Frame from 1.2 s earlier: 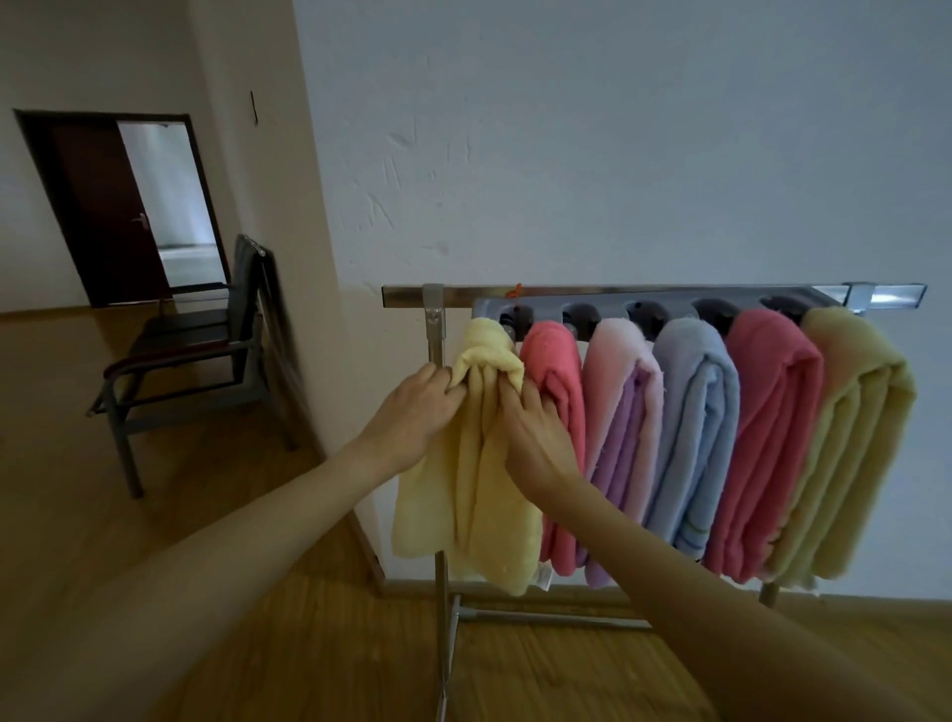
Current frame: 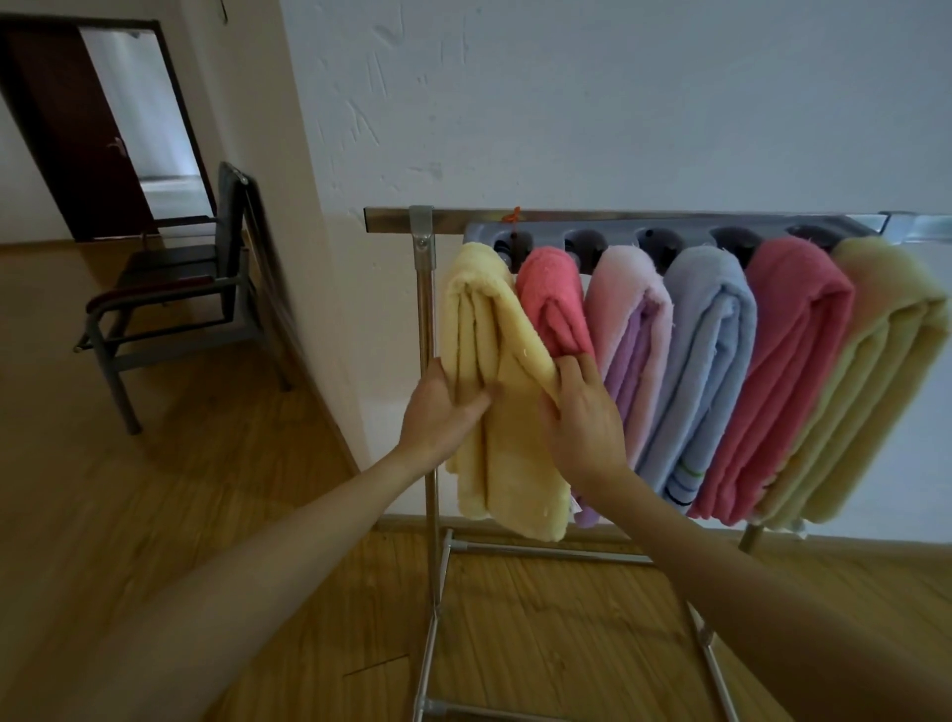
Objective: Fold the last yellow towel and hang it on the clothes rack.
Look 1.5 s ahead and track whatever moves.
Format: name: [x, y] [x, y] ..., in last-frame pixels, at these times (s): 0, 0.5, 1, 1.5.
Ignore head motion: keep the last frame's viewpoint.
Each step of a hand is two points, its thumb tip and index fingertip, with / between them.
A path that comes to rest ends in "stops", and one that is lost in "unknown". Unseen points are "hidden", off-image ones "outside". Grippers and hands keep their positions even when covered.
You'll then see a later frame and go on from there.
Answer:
pale yellow towel: [498, 390] [473, 378] [446, 362] [480, 381]
left hand: [503, 381]/[469, 358] [443, 382]/[425, 372] [404, 365]/[400, 348] [485, 463]/[469, 421]
right hand: [551, 386]/[552, 379] [519, 411]/[521, 394] [492, 411]/[489, 404] [511, 469]/[504, 445]

